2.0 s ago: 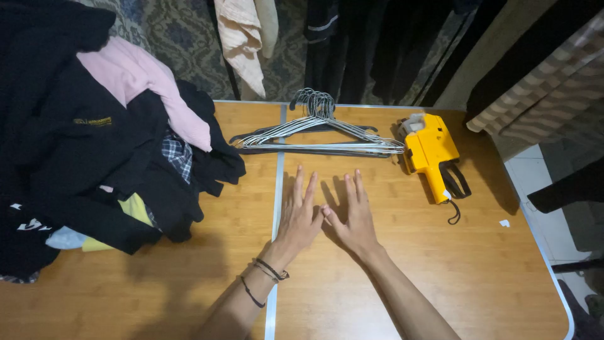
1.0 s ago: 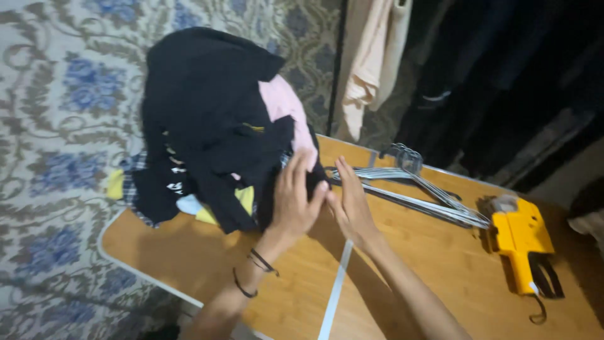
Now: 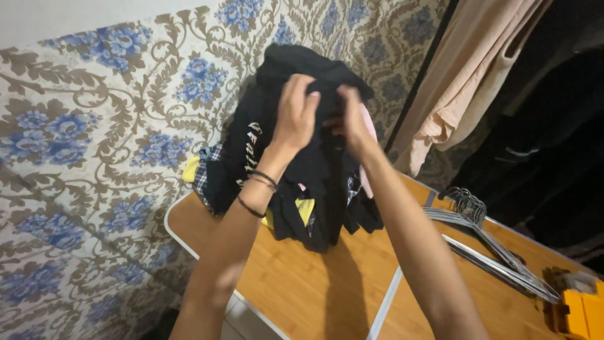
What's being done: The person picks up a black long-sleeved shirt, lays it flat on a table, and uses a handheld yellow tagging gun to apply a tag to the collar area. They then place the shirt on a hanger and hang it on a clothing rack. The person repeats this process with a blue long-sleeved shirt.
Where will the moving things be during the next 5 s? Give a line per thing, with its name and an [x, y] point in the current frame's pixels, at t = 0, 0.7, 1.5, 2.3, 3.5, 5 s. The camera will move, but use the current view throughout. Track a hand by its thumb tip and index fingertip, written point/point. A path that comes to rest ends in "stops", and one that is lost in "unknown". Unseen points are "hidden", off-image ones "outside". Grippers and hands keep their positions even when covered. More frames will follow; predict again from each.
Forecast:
black long-sleeved shirt with white helmet print: [316, 132] [384, 168] [423, 304] outside [401, 323] [399, 336]
left hand: [316, 93]/[313, 83] [362, 172]/[349, 133] [461, 210]/[479, 251] [430, 325]/[440, 299] [398, 249]/[397, 237] [439, 313]/[411, 256]
right hand: [343, 88]/[334, 97] [502, 125]/[456, 117] outside outside outside [465, 331]/[484, 302]

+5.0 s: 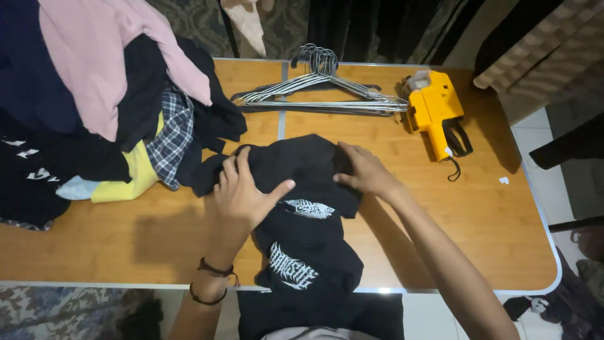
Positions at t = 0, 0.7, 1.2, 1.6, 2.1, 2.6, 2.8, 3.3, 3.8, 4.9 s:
black long-sleeved shirt with white helmet print: [302, 212] [307, 171] [311, 200] [308, 199] [308, 238] [328, 252] [328, 239] [328, 230] [306, 214] [302, 205]
left hand: [290, 183]/[245, 149] [214, 155]/[230, 119] [275, 175]/[265, 138] [264, 167]/[253, 135] [289, 204]/[274, 175] [257, 217]/[261, 196] [230, 179]/[239, 162] [204, 161]/[217, 152] [171, 132]/[177, 144] [131, 113]/[146, 128]
right hand: [336, 176]/[339, 142] [541, 38]/[552, 34] [368, 148]/[360, 136] [371, 177]/[371, 109] [328, 240]/[325, 205] [412, 196]/[403, 186] [421, 174]/[413, 163] [449, 155]/[437, 155] [446, 158]/[446, 144] [514, 143]/[513, 135]

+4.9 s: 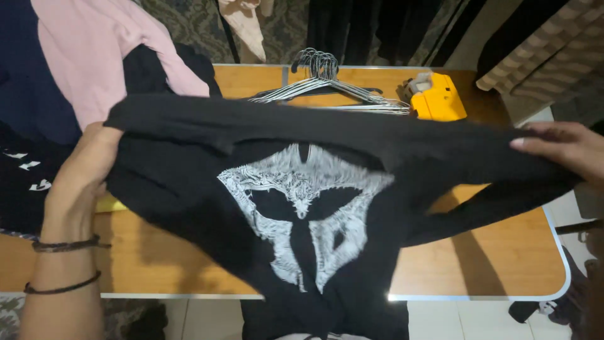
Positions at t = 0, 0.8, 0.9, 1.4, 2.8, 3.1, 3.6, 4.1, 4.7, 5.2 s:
black long-sleeved shirt with white helmet print: [307, 203] [324, 296] [328, 259] [323, 229] stops
yellow tagging gun: [436, 102] [436, 102] [436, 102] [436, 102] [436, 102] [438, 102] [437, 102] [447, 102] [442, 100] [349, 165]
left hand: [136, 114]/[152, 129] [128, 186]/[142, 177] [161, 162]/[165, 163] [219, 155]/[205, 145] [325, 165]/[319, 141] [324, 165]/[319, 142] [324, 165]/[318, 142] [323, 165]/[317, 142] [311, 148]/[311, 136] [303, 168]/[305, 139]
right hand: [526, 137]/[525, 129] [562, 195]/[563, 199] [522, 182]/[525, 186] [451, 157]/[466, 152] [383, 157]/[396, 137] [438, 136]/[462, 122] [432, 137]/[458, 129] [449, 137]/[475, 126] [468, 148]/[481, 146] [406, 200]/[395, 186]

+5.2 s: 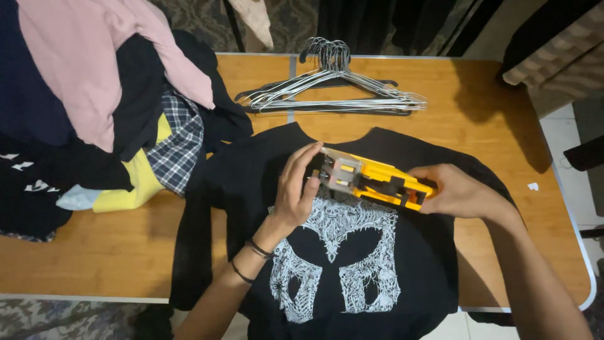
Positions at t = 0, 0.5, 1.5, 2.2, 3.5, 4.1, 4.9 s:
left hand: [315, 178]/[316, 145] [319, 180]/[316, 159] [319, 181]/[316, 177] [318, 182]/[315, 179] [320, 185]/[314, 185] [322, 179]/[316, 181] [325, 181]/[319, 183]
right hand: [420, 208]/[408, 193] [405, 206]/[392, 180] [396, 203]/[397, 178] stops

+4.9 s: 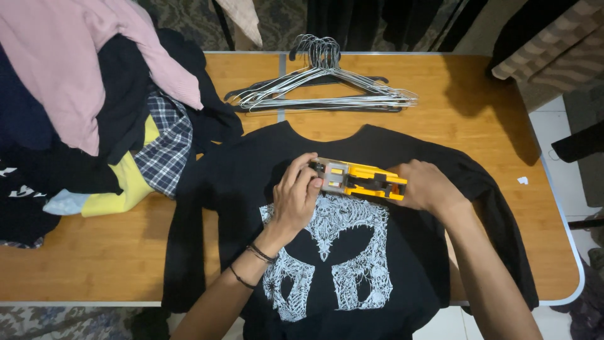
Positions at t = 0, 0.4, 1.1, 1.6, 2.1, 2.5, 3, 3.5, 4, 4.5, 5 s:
left hand: [320, 177]/[315, 179] [313, 178]/[312, 179] [317, 177]/[314, 178] [320, 180]/[313, 178] [316, 180]/[310, 173] [313, 177]/[309, 177] [316, 180]/[311, 175] [317, 184]/[311, 175] [315, 183]/[313, 174] [315, 188]/[316, 176] [312, 180]/[307, 168]

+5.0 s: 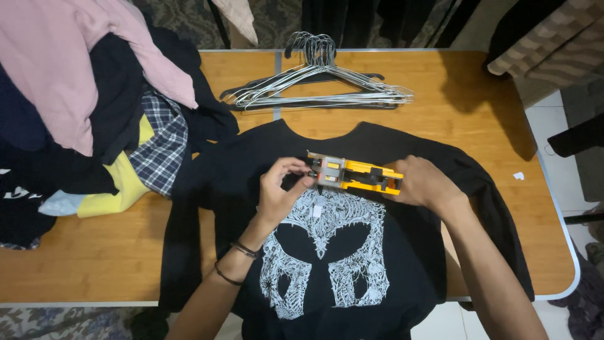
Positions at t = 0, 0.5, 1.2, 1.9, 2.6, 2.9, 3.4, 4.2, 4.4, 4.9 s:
yellow tagging gun: [352, 175] [403, 146] [395, 148] [350, 161] [349, 156] [369, 157] [406, 141] [448, 144] [478, 124] [485, 113]
left hand: [310, 177]/[305, 166] [308, 146]/[311, 135] [317, 164]/[309, 161] [308, 133]/[311, 130] [313, 126]/[318, 128] [312, 130]/[314, 132] [316, 149]/[313, 140] [331, 173]/[330, 144] [333, 204]/[331, 168] [339, 226]/[338, 187]
right hand: [386, 192]/[394, 171] [430, 183]/[434, 166] [421, 184]/[421, 161] [386, 176]/[385, 151] [391, 168]/[389, 143] [414, 170]/[406, 140] [434, 174]/[445, 145] [469, 181]/[479, 159] [495, 165]/[508, 158] [478, 151]/[514, 138]

